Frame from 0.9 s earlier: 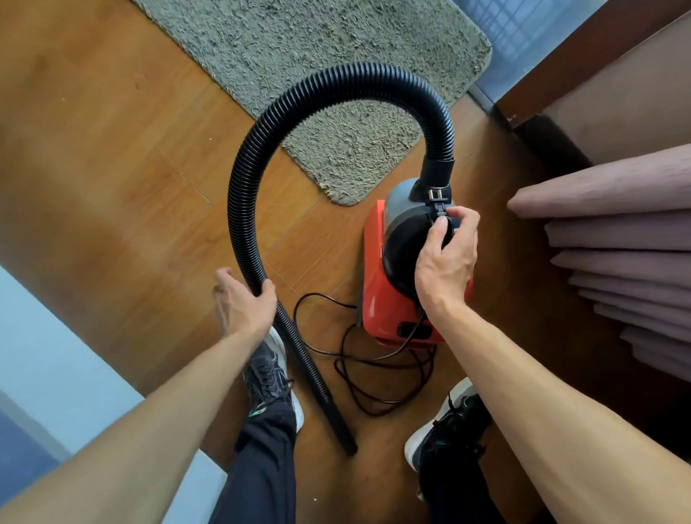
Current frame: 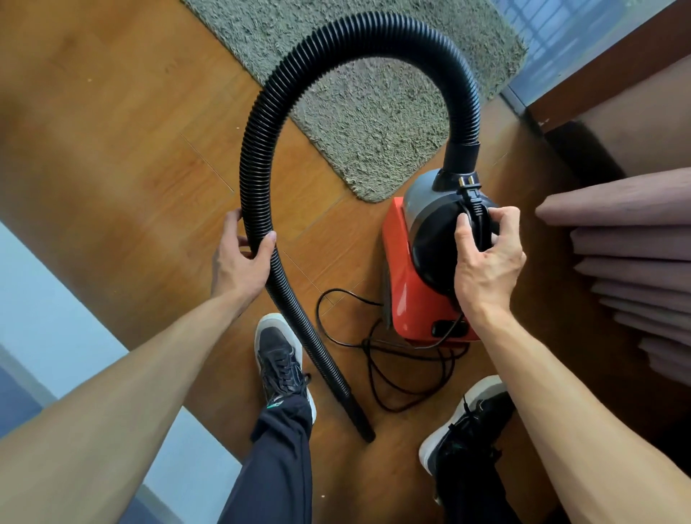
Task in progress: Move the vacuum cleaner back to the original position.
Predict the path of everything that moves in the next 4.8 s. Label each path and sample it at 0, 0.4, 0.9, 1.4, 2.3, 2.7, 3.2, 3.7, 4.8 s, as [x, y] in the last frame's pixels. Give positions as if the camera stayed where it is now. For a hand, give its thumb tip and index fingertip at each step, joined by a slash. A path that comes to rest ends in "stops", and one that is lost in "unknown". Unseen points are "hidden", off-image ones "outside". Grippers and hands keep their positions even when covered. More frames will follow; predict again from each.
red canister vacuum cleaner with black hose: [432, 265] [479, 209] hidden hidden hidden hidden hidden hidden hidden
left hand: [272, 231]/[249, 209] [201, 147]/[162, 105] unknown
right hand: [466, 214]/[479, 218] [555, 84]/[575, 94] unknown

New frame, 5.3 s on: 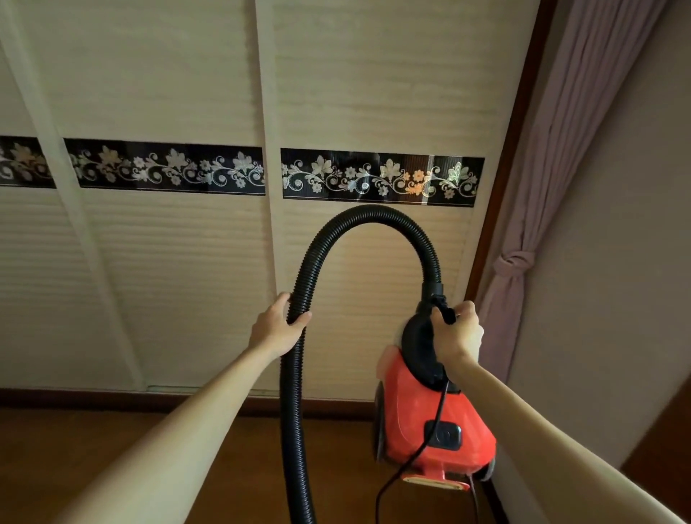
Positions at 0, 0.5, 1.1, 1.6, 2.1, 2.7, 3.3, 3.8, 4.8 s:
red canister vacuum cleaner with black hose: [430, 400] [430, 332] [462, 326] [444, 333] [434, 367] [440, 388] [437, 432] [441, 460] [439, 472]
left hand: [311, 310]/[293, 295] [356, 268]/[350, 262] [418, 261]/[416, 256] [445, 273]/[450, 270] [452, 308]/[459, 304] [443, 343]/[446, 341] [439, 391]/[442, 388] [442, 419]/[448, 414] [438, 432]/[441, 427]
right hand: [437, 309]/[449, 316] [446, 276]/[452, 280] [490, 283]/[495, 290] [493, 307]/[496, 316] [483, 355]/[484, 364] [474, 389]/[472, 393] [466, 439]/[464, 445] [470, 465]/[470, 475] [467, 474]/[466, 480]

